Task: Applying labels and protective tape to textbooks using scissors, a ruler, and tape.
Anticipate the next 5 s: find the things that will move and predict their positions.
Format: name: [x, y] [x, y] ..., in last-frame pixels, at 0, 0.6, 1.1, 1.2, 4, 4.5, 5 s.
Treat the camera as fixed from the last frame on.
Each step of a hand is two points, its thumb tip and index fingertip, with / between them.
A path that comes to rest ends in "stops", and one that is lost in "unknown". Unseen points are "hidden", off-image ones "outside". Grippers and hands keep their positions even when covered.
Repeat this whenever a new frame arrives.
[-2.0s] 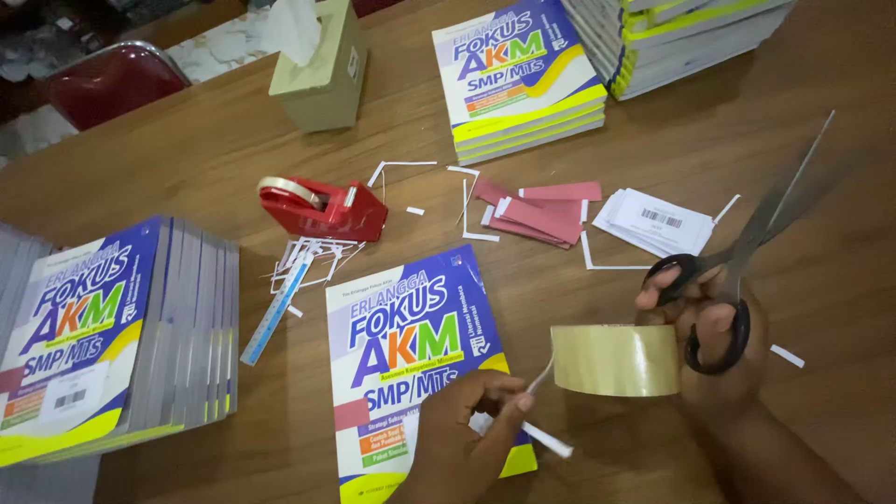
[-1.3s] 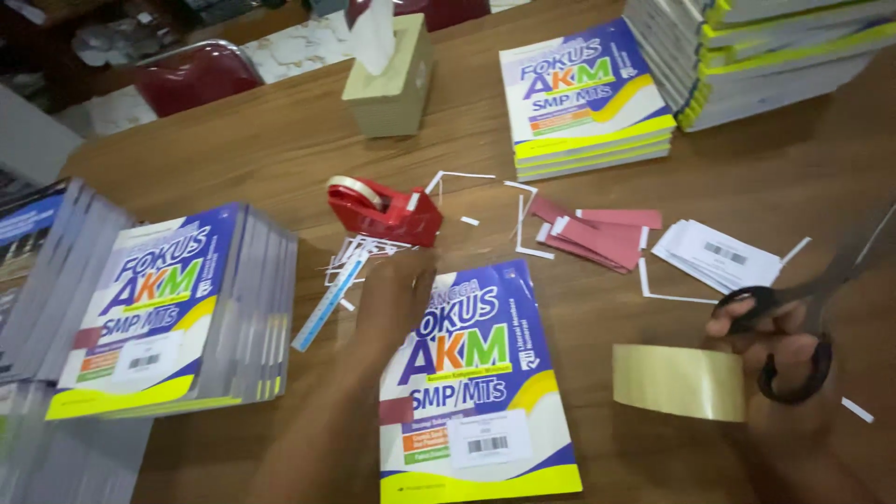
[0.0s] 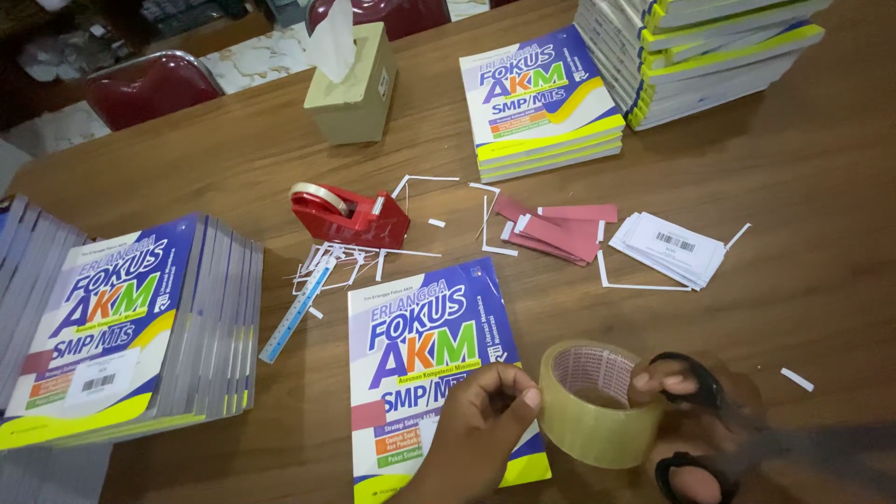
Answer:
roll of clear packing tape: [599, 403] [522, 460] [481, 476] [472, 466] [534, 473] [524, 437] [534, 441]
black-handled scissors: [770, 445] [575, 312] [578, 316] [575, 316] [565, 312] stops
left hand: [534, 402]/[538, 400] [454, 420]/[469, 421] [416, 451]/[421, 455] [406, 441]/[415, 440] [417, 495]/[415, 490] [413, 456]/[418, 446] [416, 458]/[406, 425]
right hand: [694, 503]/[678, 385] [601, 371]/[614, 309] [594, 375]/[630, 330] [592, 378]/[626, 337] unknown

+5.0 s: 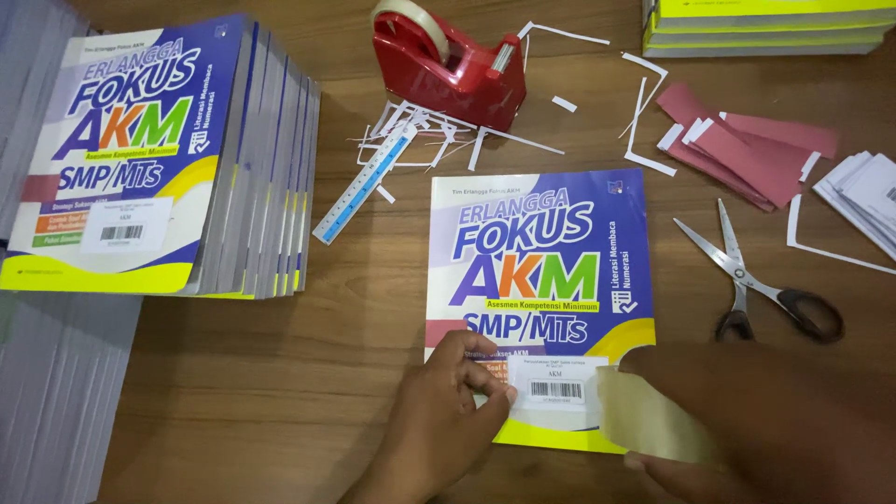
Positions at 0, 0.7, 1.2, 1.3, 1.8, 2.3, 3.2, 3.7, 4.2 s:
roll of clear packing tape: [651, 416] [643, 414] [641, 412] [642, 413] [643, 414] [659, 411] [720, 423] [730, 420] [753, 409]
left hand: [504, 398]/[493, 355] [505, 396]/[493, 357] [505, 397]/[494, 366] [505, 398]/[495, 368] [505, 399]/[509, 383] [586, 490]/[526, 371] [525, 432]/[550, 376] [553, 422]/[568, 372] [579, 413]/[593, 363]
right hand: [797, 472]/[757, 397] [649, 469]/[623, 393] [652, 468]/[631, 400] [655, 469]/[630, 405] [648, 468]/[620, 390] [676, 464]/[653, 353] [729, 465]/[710, 412] [730, 472]/[692, 365] [727, 442]/[719, 391]

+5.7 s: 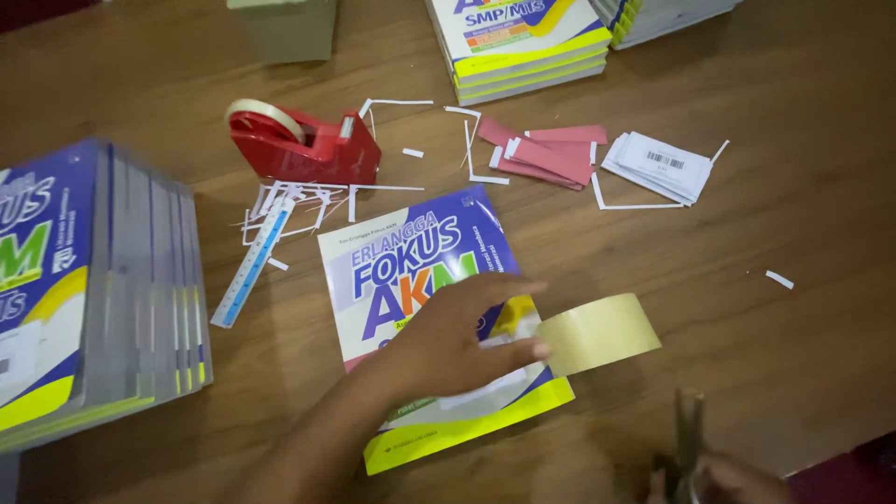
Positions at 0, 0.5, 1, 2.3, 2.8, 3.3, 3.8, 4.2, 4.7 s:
roll of clear packing tape: [599, 333] [600, 325] [593, 327] [585, 319] [585, 322] [593, 317] [601, 294] [624, 303] [600, 399]
black-handled scissors: hidden hidden [569, 430] [570, 425] [569, 425] [570, 427] [624, 424] [733, 162] [665, 183]
left hand: [538, 351]/[539, 289] [566, 328]/[551, 273] [561, 331]/[531, 306] [564, 321]/[518, 314] [561, 326]/[517, 313] [567, 323]/[566, 319] [560, 299]/[569, 301] [622, 354]/[600, 302] [573, 443]/[554, 374]

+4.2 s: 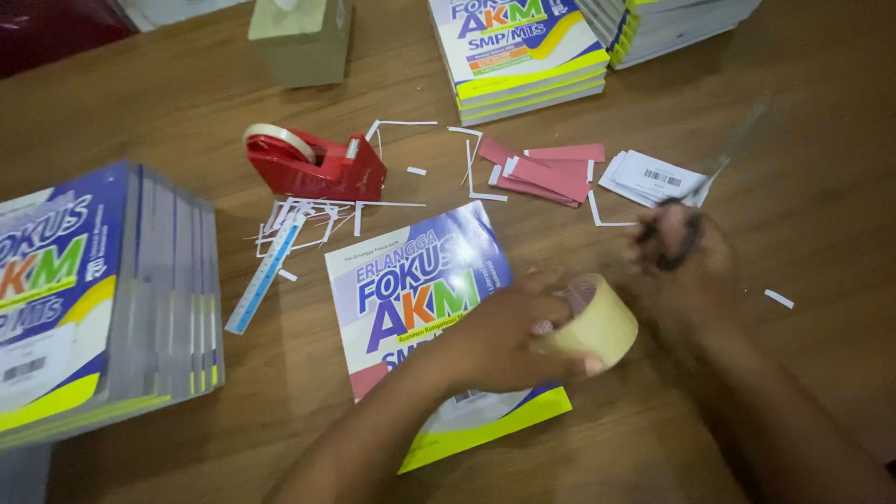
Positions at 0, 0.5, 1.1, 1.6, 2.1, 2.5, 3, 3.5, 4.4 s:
roll of clear packing tape: [591, 323] [544, 412] [597, 338] [642, 346] [431, 404] [449, 405] [511, 394] [508, 330] [403, 292]
black-handled scissors: [704, 189] [631, 207] [556, 238] [515, 224] [590, 240] [597, 259] [597, 265] [554, 221] [587, 277]
Fokus AKM textbook with barcode label: [437, 329] [418, 333] [458, 331] [460, 334] [451, 332] stops
left hand: [586, 373]/[573, 322] [523, 454]/[509, 389] [617, 417]/[576, 259] [653, 445]/[630, 250] [446, 470]/[447, 343] [474, 450]/[457, 346] [535, 422]/[517, 334] [532, 363]/[507, 269] [479, 470]/[455, 390]
right hand: [670, 217]/[651, 220] [610, 246]/[593, 234] [569, 273]/[557, 275] [564, 287]/[566, 259] [550, 281]/[549, 259] [569, 282]/[543, 262] [583, 277]/[548, 264] [556, 285]/[578, 222] [556, 380]/[538, 303]

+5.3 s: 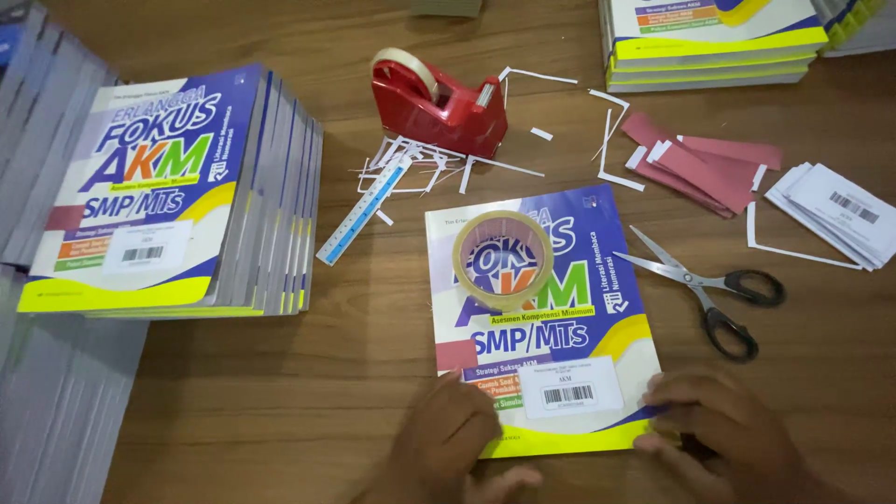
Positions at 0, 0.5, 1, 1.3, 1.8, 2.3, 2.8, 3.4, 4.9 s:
roll of clear packing tape: [503, 259] [503, 259] [559, 184] [554, 185] [554, 173] stops
Fokus AKM textbook with barcode label: [539, 318] [539, 318] [510, 377] [510, 363] [509, 384] [403, 348] [436, 317] [180, 169] [139, 170]
left hand: [542, 480]/[496, 441] [550, 479]/[534, 380] [481, 503]/[476, 429] [475, 438]/[382, 381] [407, 483]/[379, 414] outside/[217, 453] outside/[217, 441] [22, 297]/outside [655, 219]/[647, 174]
right hand: [644, 451]/[656, 434] [576, 358]/[574, 290] [566, 238]/[566, 194] [557, 239]/[583, 169] [625, 326]/[646, 243] outside/[516, 398] [524, 418]/[535, 343] [157, 259]/[189, 218] [625, 122]/[659, 48]

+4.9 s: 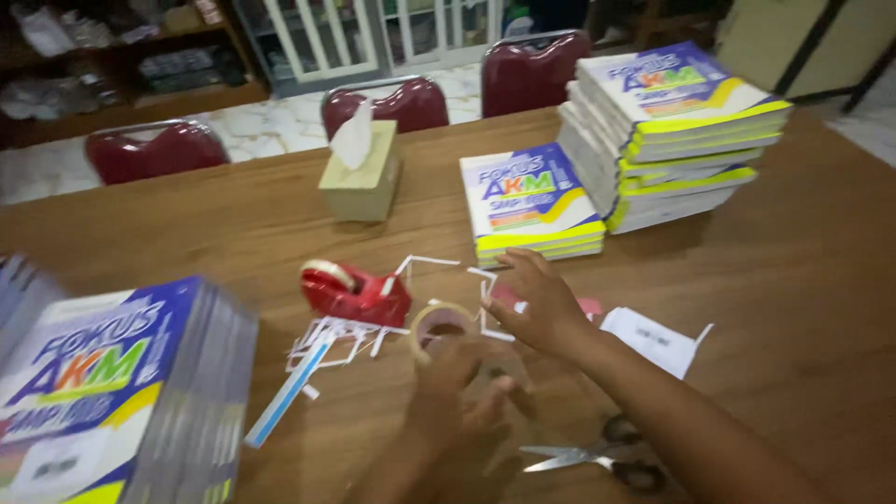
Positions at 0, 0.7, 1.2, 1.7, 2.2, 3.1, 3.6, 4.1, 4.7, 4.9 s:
black-handled scissors: [591, 455] [591, 455] [591, 455] [591, 455] [591, 455] [580, 386] [589, 385] stops
Fokus AKM textbook without label: [526, 195] [529, 200] [521, 162] outside outside outside [480, 481] stops
left hand: [506, 385]/[498, 351] [540, 353]/[538, 333] [526, 348]/[523, 326] [288, 480]/[376, 475] outside outside/[395, 466] [546, 363]/[543, 331] [548, 325]/[536, 316] [542, 317]/[541, 303] [541, 322]/[543, 311]
right hand: [491, 306]/[500, 258] [509, 264]/[516, 241] [581, 200]/[575, 175] outside outside [591, 403]/[590, 390] [634, 423]/[627, 394] [629, 418]/[625, 397] [631, 421]/[624, 388] [632, 421]/[627, 390]

